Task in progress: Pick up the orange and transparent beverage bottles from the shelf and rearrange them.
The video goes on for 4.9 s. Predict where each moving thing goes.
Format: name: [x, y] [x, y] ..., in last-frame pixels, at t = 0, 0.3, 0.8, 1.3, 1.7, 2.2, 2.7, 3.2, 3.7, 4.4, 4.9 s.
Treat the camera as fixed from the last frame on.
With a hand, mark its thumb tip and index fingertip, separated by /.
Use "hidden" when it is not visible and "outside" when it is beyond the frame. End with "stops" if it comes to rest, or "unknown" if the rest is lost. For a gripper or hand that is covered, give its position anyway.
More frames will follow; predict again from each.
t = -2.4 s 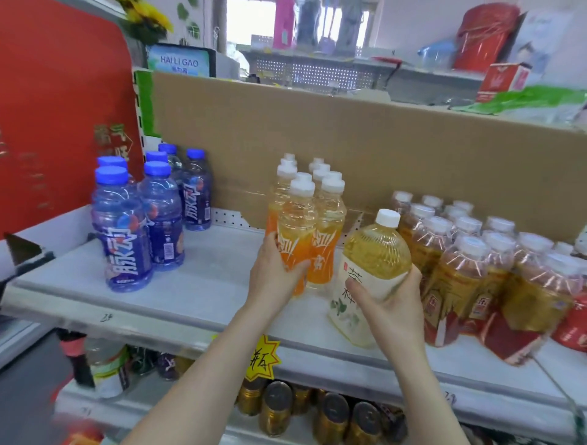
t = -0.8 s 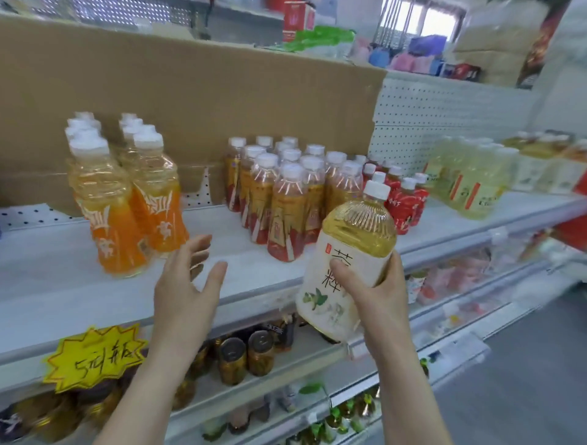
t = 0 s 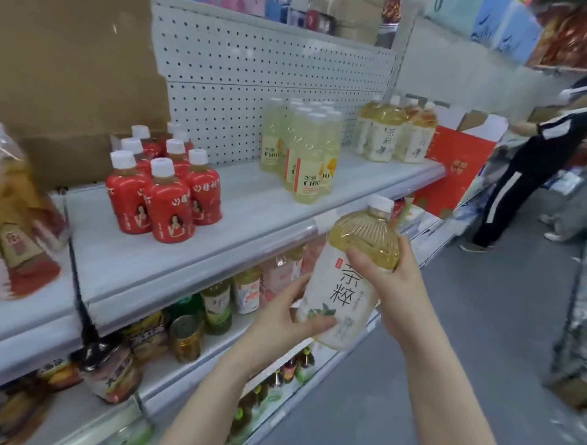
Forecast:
large tea bottle with white label: [350, 275] [397, 209] [428, 141] [412, 132] [407, 134] [408, 134] [412, 131] stops
large tea bottle with white label: hidden hidden hidden [400, 108] [400, 108] [400, 108] [400, 108] [396, 113] [393, 118] [392, 118] [400, 107]
left hand: [336, 322]/[328, 275] [362, 197]/[357, 172] [384, 149]/[377, 129] [387, 161]/[373, 142] [399, 166]/[383, 140] [395, 165]/[383, 148] [378, 152]/[371, 138] [390, 108]/[388, 95] [378, 99]/[371, 94] [384, 99]/[376, 96] [395, 99]/[392, 103]
right hand: [346, 256]/[368, 231] [397, 194]/[415, 177] [423, 129]/[442, 116] [406, 131]/[413, 112] [401, 121]/[407, 109] [402, 122]/[407, 107] [390, 122]/[395, 105] [408, 90]/[407, 74] [393, 101]/[388, 97] [389, 101]/[383, 98] [407, 104]/[408, 104]

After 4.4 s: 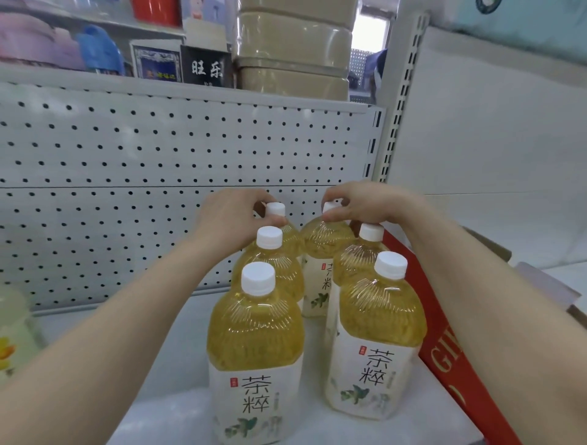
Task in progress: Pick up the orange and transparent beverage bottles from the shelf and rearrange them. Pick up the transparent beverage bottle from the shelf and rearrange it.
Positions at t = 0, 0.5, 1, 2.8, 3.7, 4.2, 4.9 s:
large tea bottle with white label: [268, 275] [272, 278] [297, 283] [229, 324] stops
large tea bottle with white label: [324, 259] [315, 240] stops
large tea bottle with white label: [355, 280] [351, 283] [344, 288] hidden hidden [338, 251] [338, 251]
pale yellow C100 bottle: [11, 335] [11, 335] [11, 335] [11, 335] [56, 309] [60, 319] outside
pale yellow C100 bottle: outside outside outside outside outside [37, 315] outside
left hand: [287, 215]/[278, 204] [270, 232]/[280, 236] [307, 255]/[290, 239] [30, 431]/[35, 350] outside [38, 263]/[50, 217] outside
right hand: [321, 216]/[321, 205] [349, 236]/[363, 232] [339, 227]/[339, 225] [234, 245]/[241, 211] [50, 247]/[81, 219] [87, 255]/[101, 219] [70, 245]/[87, 202]

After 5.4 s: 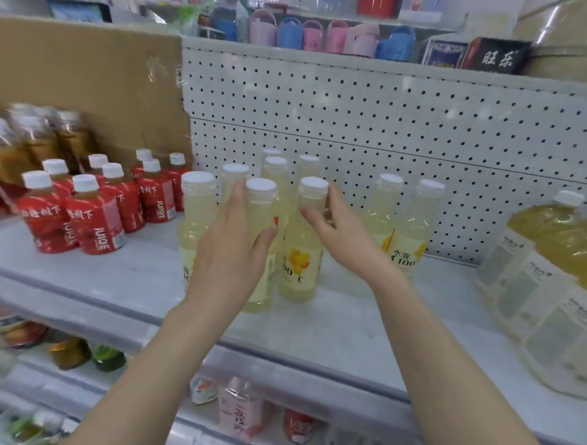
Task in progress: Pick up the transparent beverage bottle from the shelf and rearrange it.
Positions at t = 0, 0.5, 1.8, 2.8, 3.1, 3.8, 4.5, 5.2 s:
pale yellow C100 bottle: [258, 248] [357, 253] [386, 237] stops
pale yellow C100 bottle: [304, 240] [418, 264] [431, 245] stops
pale yellow C100 bottle: [197, 229] [197, 229] [197, 229] [355, 277] [372, 278] [387, 279] stops
pale yellow C100 bottle: [232, 202] [232, 202] [232, 202] [425, 300] [444, 300] [445, 293] [418, 301] [426, 295]
pale yellow C100 bottle: [274, 202] [274, 202] [274, 202] [274, 202] [274, 202] [274, 202] [337, 266] [336, 269]
left hand: [273, 225]/[248, 177] [386, 225]/[368, 199] [196, 226]/[164, 191] [384, 289]/[360, 238] [382, 286]/[378, 237] [353, 256]/[345, 221] [347, 277]/[339, 232] [345, 273]/[344, 230]
right hand: [304, 204]/[309, 193] [414, 219]/[436, 207] [278, 206]/[278, 186] [428, 253]/[448, 237] [453, 262]/[466, 228] [452, 233]/[468, 213] [395, 213]/[403, 206] [407, 233]/[430, 206]

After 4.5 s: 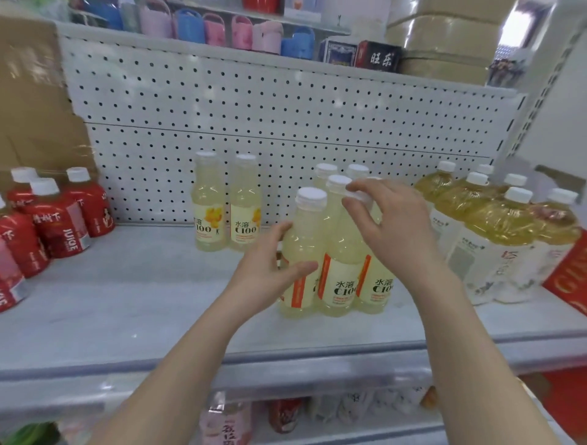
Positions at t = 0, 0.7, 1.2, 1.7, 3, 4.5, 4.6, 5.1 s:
pale yellow C100 bottle: [378, 266] [381, 260] [381, 260] [381, 260] [381, 260] [389, 252] [388, 251] [386, 247]
pale yellow C100 bottle: [208, 202] [208, 202] [208, 202] [206, 200] [235, 255] [302, 216] stops
pale yellow C100 bottle: [245, 203] [245, 203] [245, 203] [240, 206] [292, 202] stops
left hand: [315, 262]/[296, 224] [315, 259]/[303, 220] [227, 195]/[212, 178] [210, 183]/[201, 168] [240, 283]/[257, 241] [310, 248]/[306, 220] [327, 285]/[305, 221] [329, 291]/[305, 225]
right hand: [347, 197]/[348, 189] [359, 212]/[368, 186] [343, 162]/[343, 141] [243, 178]/[243, 156] [240, 197]/[260, 181] [382, 233]/[420, 199] [384, 237]/[413, 206] [375, 235]/[392, 207]

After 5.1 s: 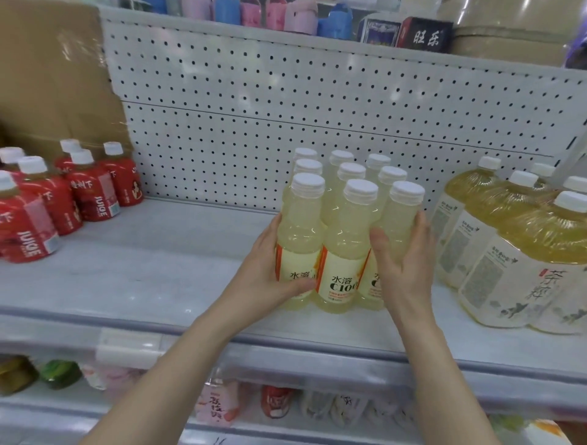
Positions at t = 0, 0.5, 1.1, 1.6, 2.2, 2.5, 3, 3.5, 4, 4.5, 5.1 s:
pale yellow C100 bottle: [373, 188] [373, 188] [373, 191] [352, 191] [355, 187] hidden hidden hidden hidden hidden hidden
pale yellow C100 bottle: [338, 188] [338, 188] [339, 189] [318, 188] [319, 184] hidden hidden hidden hidden hidden hidden
pale yellow C100 bottle: [345, 206] [345, 206] [330, 209] [329, 208] [327, 204] hidden hidden hidden hidden hidden hidden
pale yellow C100 bottle: [385, 209] [385, 209] [363, 210] [361, 209] [365, 205] hidden hidden hidden hidden hidden hidden
pale yellow C100 bottle: [348, 248] [340, 245] [326, 243] [325, 242] [324, 242] hidden hidden hidden hidden hidden hidden
pale yellow C100 bottle: [389, 246] [384, 247] [367, 243] [367, 243] [368, 244] hidden hidden hidden hidden hidden hidden
pale yellow C100 bottle: [299, 242] [293, 239] [280, 238] [279, 238] [280, 234] [277, 245] [277, 245] [277, 245] [277, 245] [277, 245] hidden
pale yellow C100 bottle: [301, 204] [300, 206] [287, 204] [286, 204] [286, 199] [272, 215] [272, 215] [272, 215] [272, 215] [272, 215] hidden
pale yellow C100 bottle: [301, 188] [301, 188] [302, 189] [281, 186] [279, 195] [279, 195] [279, 195] [279, 195] [279, 195] [279, 195] hidden
small red juice bottle: hidden hidden hidden hidden [15, 219] [15, 219] outside [15, 234] outside stops
small red juice bottle: hidden hidden hidden hidden outside outside outside outside outside outside [42, 193]
small red juice bottle: hidden hidden hidden hidden [52, 190] [52, 190] [52, 190] [52, 190] [52, 190] [77, 194] [135, 223]
left hand: [317, 284]/[301, 212] [330, 283]/[284, 217] [312, 276]/[276, 216] [311, 277]/[277, 217] [307, 274]/[278, 215] [191, 247]/[189, 220] outside outside/[7, 173] outside/[4, 167] outside [36, 176]/[53, 162]
right hand: [374, 230]/[405, 202] [345, 254]/[377, 215] [399, 171]/[370, 181] [402, 178]/[363, 194] [393, 199]/[373, 197] [301, 210]/[323, 184] outside [28, 199]/[14, 194] [24, 166]/[27, 171] [46, 171]/[53, 169] [109, 182]/[113, 185]

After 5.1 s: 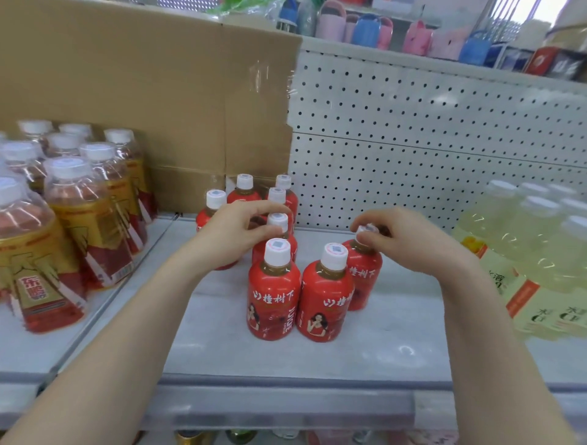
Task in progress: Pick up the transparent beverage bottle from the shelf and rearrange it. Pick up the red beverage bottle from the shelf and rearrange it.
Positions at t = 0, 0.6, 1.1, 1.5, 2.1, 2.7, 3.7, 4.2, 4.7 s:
small red juice bottle: [273, 292] [273, 292] [273, 292] [273, 292] [273, 292] [273, 292] [257, 286] [256, 294] [164, 281]
small red juice bottle: [326, 295] [326, 295] [326, 295] [326, 295] [326, 295] [326, 295] [326, 295] [306, 302] [219, 319]
small red juice bottle: [274, 243] [278, 246] [309, 247] stops
small red juice bottle: [360, 268] [359, 297] [356, 298] [356, 298] [356, 298] [356, 298] [352, 298] [350, 300] hidden
small red juice bottle: [216, 225] [216, 225] [219, 231] [218, 236] [266, 243] [266, 241] [266, 241] [266, 241] hidden
small red juice bottle: [277, 206] [277, 206] [277, 206] [314, 231] [351, 248] [350, 243] [350, 243] [350, 243] hidden
small red juice bottle: [243, 197] [243, 197] [243, 197] [243, 197] [243, 197] [244, 208] [277, 218] [277, 218] hidden
small red juice bottle: [285, 197] [285, 197] [285, 197] [285, 197] [285, 197] [280, 208] [314, 220] [314, 220] hidden
left hand: [281, 227]/[291, 210] [282, 228]/[292, 206] [230, 191]/[236, 176] [219, 206]/[224, 196] [267, 225]/[276, 211] [247, 194]/[245, 180] [282, 231]/[284, 217] [300, 277]/[276, 230] outside
right hand: [362, 231]/[353, 232] [363, 257]/[355, 261] [297, 190]/[283, 174] [311, 212]/[311, 206] [350, 231]/[345, 227] [289, 190]/[276, 172] [339, 241]/[334, 227] [327, 268]/[335, 249] [147, 249]/[153, 227]

